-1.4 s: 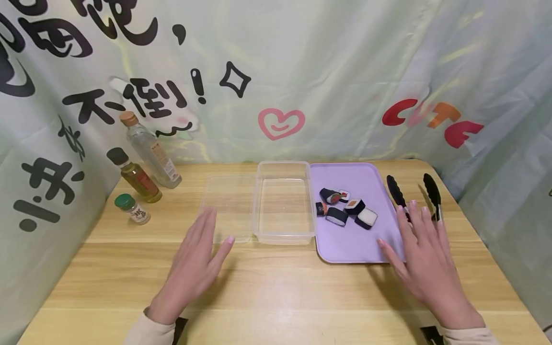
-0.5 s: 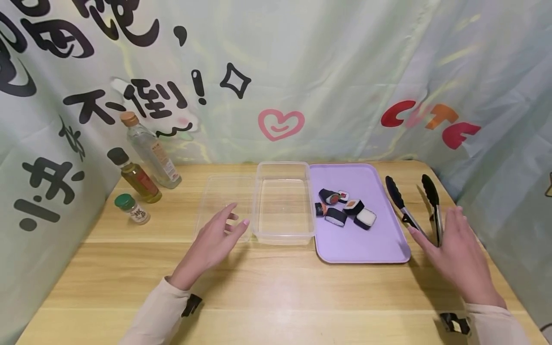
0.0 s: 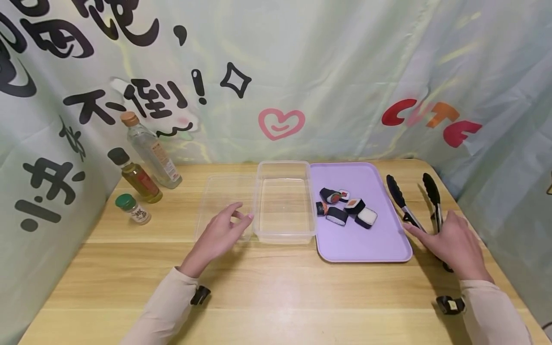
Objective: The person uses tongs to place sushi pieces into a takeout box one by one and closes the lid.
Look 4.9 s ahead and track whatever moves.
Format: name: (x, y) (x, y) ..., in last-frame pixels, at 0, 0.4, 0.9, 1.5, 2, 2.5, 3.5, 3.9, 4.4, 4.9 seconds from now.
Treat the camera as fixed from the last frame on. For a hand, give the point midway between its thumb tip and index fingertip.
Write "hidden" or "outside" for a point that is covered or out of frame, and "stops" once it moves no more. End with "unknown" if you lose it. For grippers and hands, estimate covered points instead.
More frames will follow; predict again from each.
black-tipped metal tongs: (422, 213) (421, 212) (422, 212) (429, 213) (425, 226) (416, 237) (406, 237) (406, 237) (409, 239) (419, 240)
sushi piece with plain white rice top: (367, 218) (367, 218) (367, 218) (367, 218) (367, 218) (367, 218) (367, 218) (366, 217) (370, 218) (380, 218)
left hand: (252, 209) (256, 211) (261, 214) stops
right hand: (434, 224) (428, 231) (430, 231) (440, 228) (443, 240) (434, 252) (428, 252) (427, 251) (433, 254) (444, 255)

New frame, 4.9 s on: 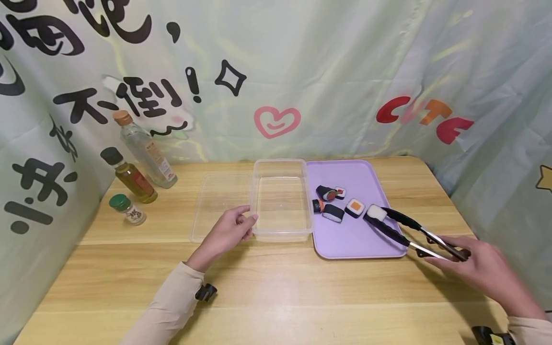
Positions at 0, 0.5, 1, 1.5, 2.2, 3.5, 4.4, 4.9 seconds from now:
black-tipped metal tongs: (415, 236) (415, 224) (393, 206) (364, 192) (326, 181) (316, 179) (359, 194) (383, 209)
sushi piece with plain white rice top: (375, 215) (373, 201) (350, 186) (324, 175) (291, 168) (264, 192) stops
right hand: (438, 251) (439, 239) (414, 221) (385, 204) (347, 190) (332, 187) (378, 205) (401, 223)

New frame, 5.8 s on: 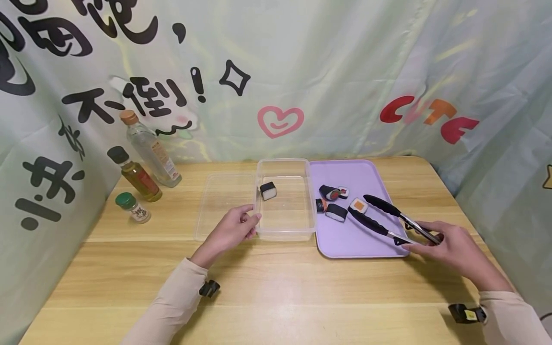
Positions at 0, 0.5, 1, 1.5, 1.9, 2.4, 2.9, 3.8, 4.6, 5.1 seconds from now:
black-tipped metal tongs: (395, 223) (394, 225) (394, 224) (395, 224) (397, 220) (399, 211) (391, 197) (360, 184) (337, 179) (337, 177)
sushi piece with orange center: (358, 207) (358, 207) (359, 207) (359, 206) (361, 201) (362, 192) (353, 179) (323, 169) (299, 168) (289, 193)
right hand: (416, 235) (416, 237) (416, 236) (417, 236) (419, 233) (421, 225) (413, 211) (380, 195) (356, 189) (355, 187)

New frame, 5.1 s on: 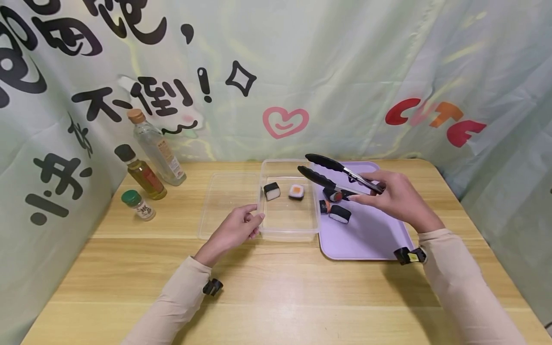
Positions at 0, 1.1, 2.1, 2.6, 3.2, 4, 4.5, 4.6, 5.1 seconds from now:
black-tipped metal tongs: (341, 178) (371, 201) (379, 227) (379, 229) (379, 228) (384, 224) (385, 216) (386, 214) (379, 205)
black seaweed-wrapped sushi piece: (340, 215) (340, 215) (340, 215) (340, 214) (340, 213) (344, 206) (343, 197) (343, 195) (337, 186)
right hand: (360, 189) (393, 215) (402, 238) (401, 240) (401, 239) (406, 235) (408, 229) (407, 227) (400, 218)

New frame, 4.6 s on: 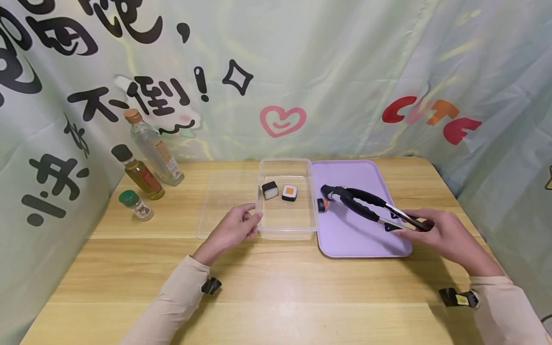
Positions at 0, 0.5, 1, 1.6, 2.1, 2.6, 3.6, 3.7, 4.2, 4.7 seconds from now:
black-tipped metal tongs: (383, 212) (377, 203) (360, 195) (338, 192) (326, 193) (320, 195) (347, 193) (351, 193) (366, 194) (379, 198)
black seaweed-wrapped sushi piece: (341, 194) (334, 184) (317, 179) (296, 178) (284, 181) (278, 186) (267, 223) stops
right hand: (404, 224) (397, 216) (380, 207) (358, 203) (347, 203) (341, 205) (366, 204) (370, 204) (387, 205) (398, 209)

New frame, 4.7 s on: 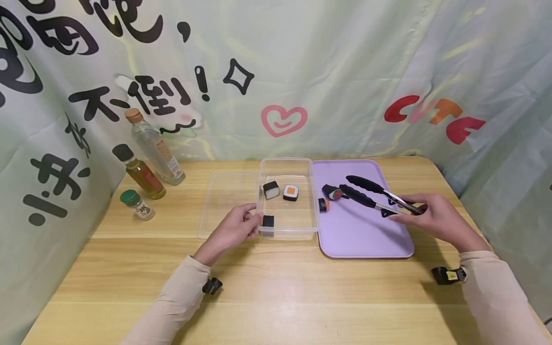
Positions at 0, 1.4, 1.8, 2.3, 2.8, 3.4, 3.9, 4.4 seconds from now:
black-tipped metal tongs: (380, 198) (382, 205) (383, 205) (386, 203) (390, 198) (379, 192) (359, 193) (340, 197)
sushi piece with red center: (346, 191) (346, 191) (346, 191) (349, 188) (352, 182) (339, 177) (317, 180) (298, 187)
right hand: (400, 210) (402, 215) (403, 215) (406, 213) (410, 208) (399, 203) (380, 204) (362, 207)

